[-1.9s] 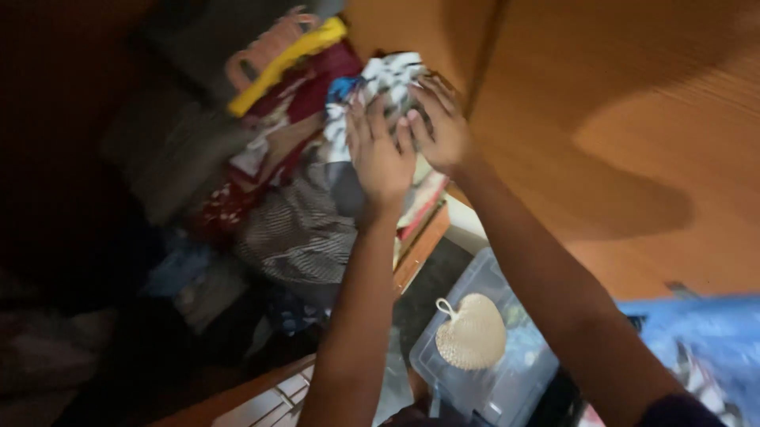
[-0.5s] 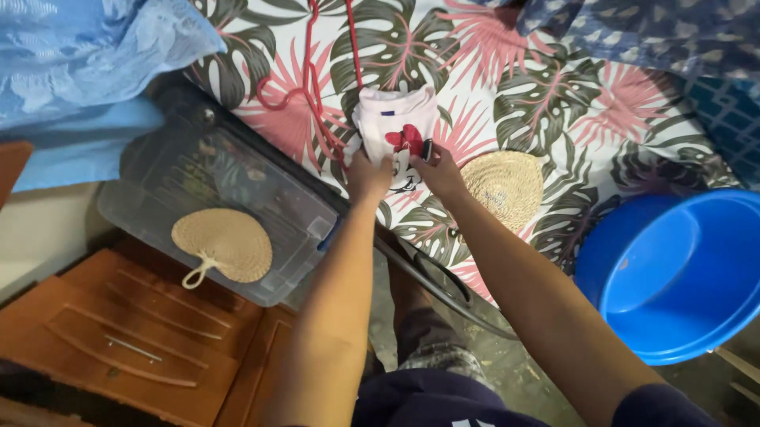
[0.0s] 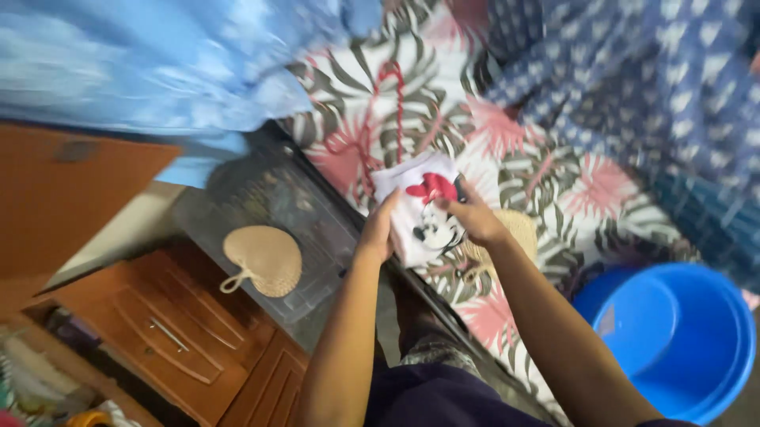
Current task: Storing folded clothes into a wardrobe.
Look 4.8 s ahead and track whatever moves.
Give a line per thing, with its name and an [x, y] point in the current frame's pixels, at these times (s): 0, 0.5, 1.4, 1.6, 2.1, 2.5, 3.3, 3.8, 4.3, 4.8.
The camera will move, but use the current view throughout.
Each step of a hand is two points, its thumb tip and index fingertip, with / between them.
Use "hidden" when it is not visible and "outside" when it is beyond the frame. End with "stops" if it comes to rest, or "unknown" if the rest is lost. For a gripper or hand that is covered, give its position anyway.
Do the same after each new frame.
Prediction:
white Minnie Mouse shirt: [422, 209] [94, 392] outside outside outside outside hidden hidden hidden hidden
left hand: [396, 195]/[404, 191] outside/[80, 375] outside outside outside outside/[85, 414] outside outside outside outside
right hand: [437, 197]/[441, 179] [91, 351]/[108, 336] outside outside outside outside/[102, 426] outside outside outside outside

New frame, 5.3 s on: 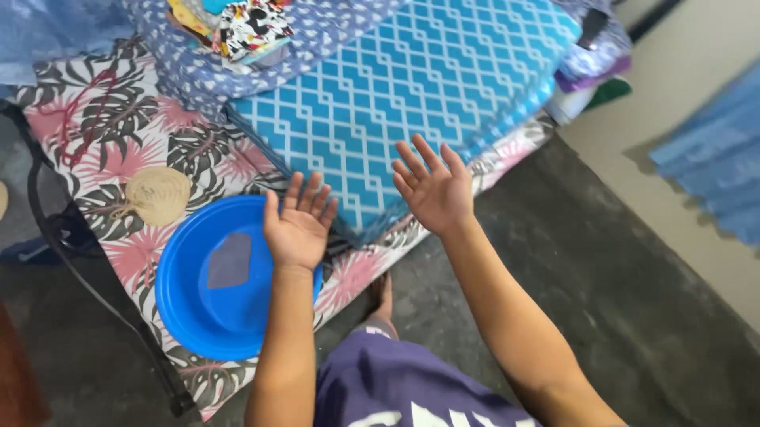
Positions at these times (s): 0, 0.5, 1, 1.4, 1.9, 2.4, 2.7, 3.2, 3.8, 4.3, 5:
light pink folded shirt: hidden outside outside outside outside outside [246, 86] [206, 316] outside outside outside
left hand: [269, 190]/[299, 174] [253, 63]/[273, 64] [251, 15]/[263, 29] outside/[258, 11] [232, 13]/outside [222, 21]/[231, 7] [235, 140]/[223, 123] [225, 362]/[200, 342] outside outside outside
right hand: [444, 145]/[415, 135] [348, 17]/[331, 21] outside outside outside outside [243, 59]/[234, 84] [190, 282]/[196, 295] outside outside outside

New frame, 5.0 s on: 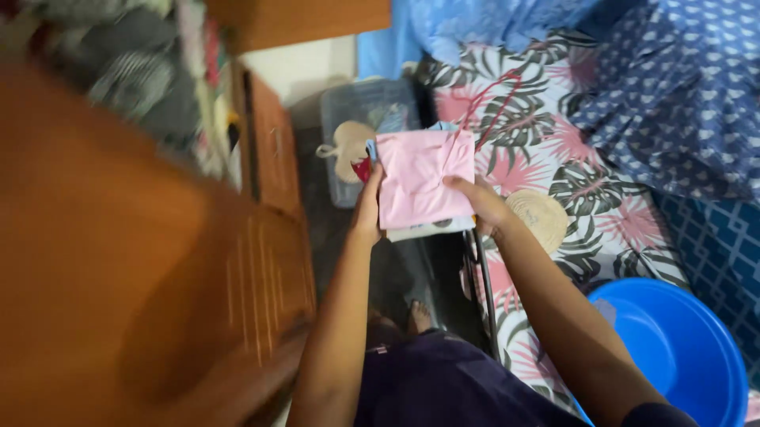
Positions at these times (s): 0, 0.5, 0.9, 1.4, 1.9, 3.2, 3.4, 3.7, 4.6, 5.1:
light pink folded shirt: [425, 178] [475, 120] [509, 96] [499, 116] [487, 105] outside outside outside hidden hidden
light blue and white folded shirt: hidden hidden hidden hidden hidden hidden hidden hidden [450, 78] [504, 111]
left hand: [378, 169]/[393, 168] [459, 113]/[456, 112] [494, 90]/[480, 85] [468, 113]/[460, 114] [467, 101]/[476, 121] outside outside [15, 57]/outside [447, 39]/[452, 35] [476, 109]/[471, 110]
right hand: [447, 179]/[441, 172] [490, 124]/[489, 122] [517, 102]/[516, 103] [480, 131]/[494, 113] [494, 116]/[492, 110] outside outside outside [458, 54]/[463, 42] [484, 131]/[488, 113]

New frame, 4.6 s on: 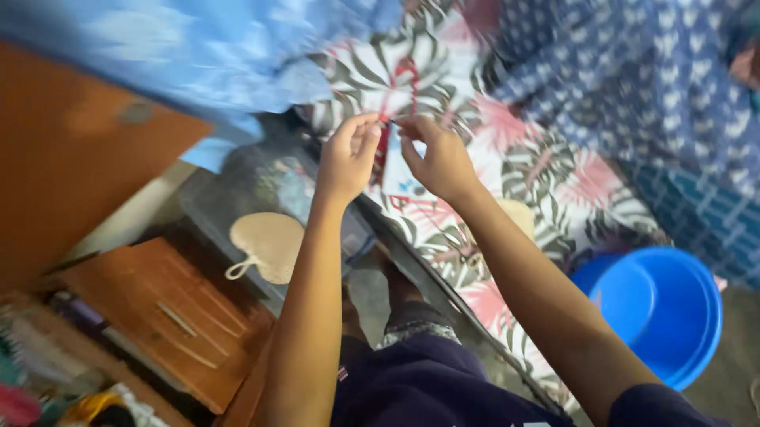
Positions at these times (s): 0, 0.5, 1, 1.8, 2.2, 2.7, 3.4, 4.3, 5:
light blue and white folded shirt: [404, 176] [441, 124] [409, 130] outside outside outside hidden hidden outside
orange folded shirt: hidden [480, 76] [480, 76] [480, 76] [480, 76] [480, 76] [480, 76] [418, 140] outside
left hand: [373, 129]/[373, 115] [410, 135]/[402, 134] [400, 132]/[414, 137] outside outside outside [382, 162]/[387, 158] [396, 140]/[415, 147] outside/[134, 384]
right hand: [398, 143]/[395, 124] [435, 160]/[429, 139] [435, 167]/[425, 142] outside outside outside [432, 155]/[430, 143] [433, 157]/[428, 144] [133, 369]/[137, 349]

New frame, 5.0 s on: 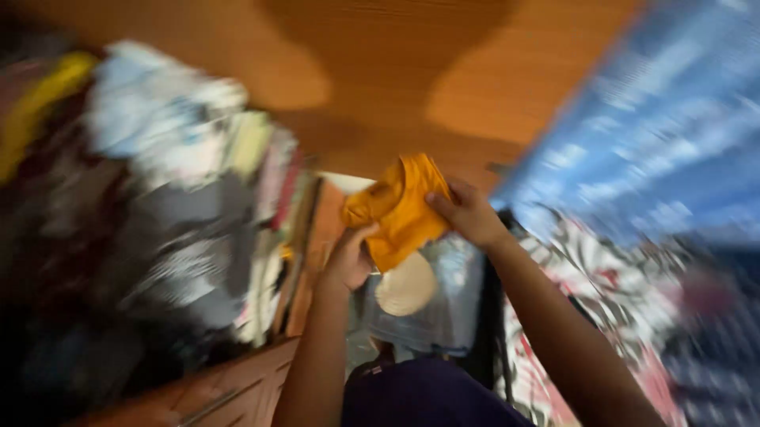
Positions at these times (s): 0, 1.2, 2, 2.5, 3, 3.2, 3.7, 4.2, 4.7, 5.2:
orange folded shirt: [399, 211] [117, 94] [117, 94] [117, 94] [117, 94] [117, 94] [117, 94] [117, 94] hidden hidden
hot pink and black folded shirt: [582, 293] [582, 293] [582, 293] [586, 305] [602, 296] [593, 281] [498, 245] [221, 145] [157, 98] [117, 107]
left hand: [374, 225]/[384, 207] [238, 91]/[215, 52] [609, 288]/[608, 287] [564, 300]/[563, 299] [555, 288]/[550, 297] [587, 268]/[594, 283] [484, 233]/[497, 236] [176, 179]/[178, 157] [131, 135]/[63, 119] [265, 116]/[234, 92]
right hand: [429, 196]/[425, 193] [239, 85]/[235, 65] [649, 314]/[641, 307] [572, 324]/[591, 309] [611, 317]/[611, 307] [613, 309]/[623, 291] [539, 246]/[528, 246] [212, 123]/[211, 96] [135, 84]/[114, 46] [324, 150]/[317, 130]

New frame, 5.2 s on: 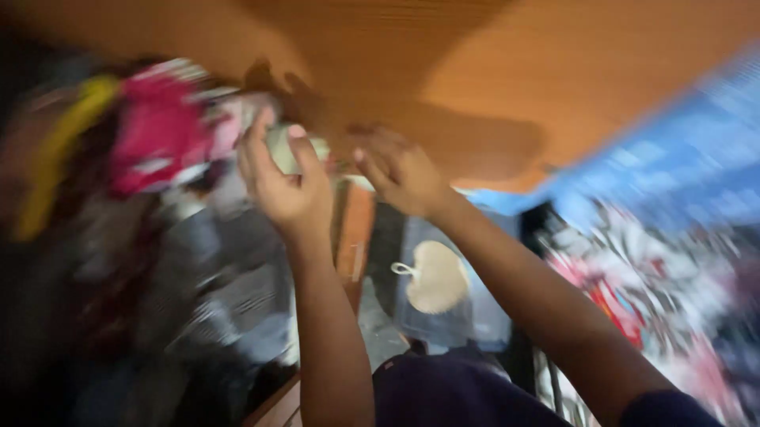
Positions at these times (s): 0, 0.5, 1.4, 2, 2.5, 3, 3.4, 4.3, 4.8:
red unicorn-print folded shirt: [617, 311] [617, 311] [599, 275] [603, 242] [368, 245] [139, 126] [126, 124] [150, 147] hidden
left hand: [300, 129]/[269, 109] [615, 253]/[612, 247] [589, 277]/[588, 289] [582, 222]/[618, 219] [325, 259]/[331, 240] [136, 147]/[118, 149] [161, 133]/[102, 116] [333, 256]/[375, 213] outside
right hand: [357, 155]/[348, 136] [618, 291]/[620, 281] [638, 282]/[630, 271] [688, 266]/[703, 253] [394, 216]/[387, 206] [154, 69]/[101, 16] [158, 113]/[136, 84] [624, 248]/[561, 219] outside

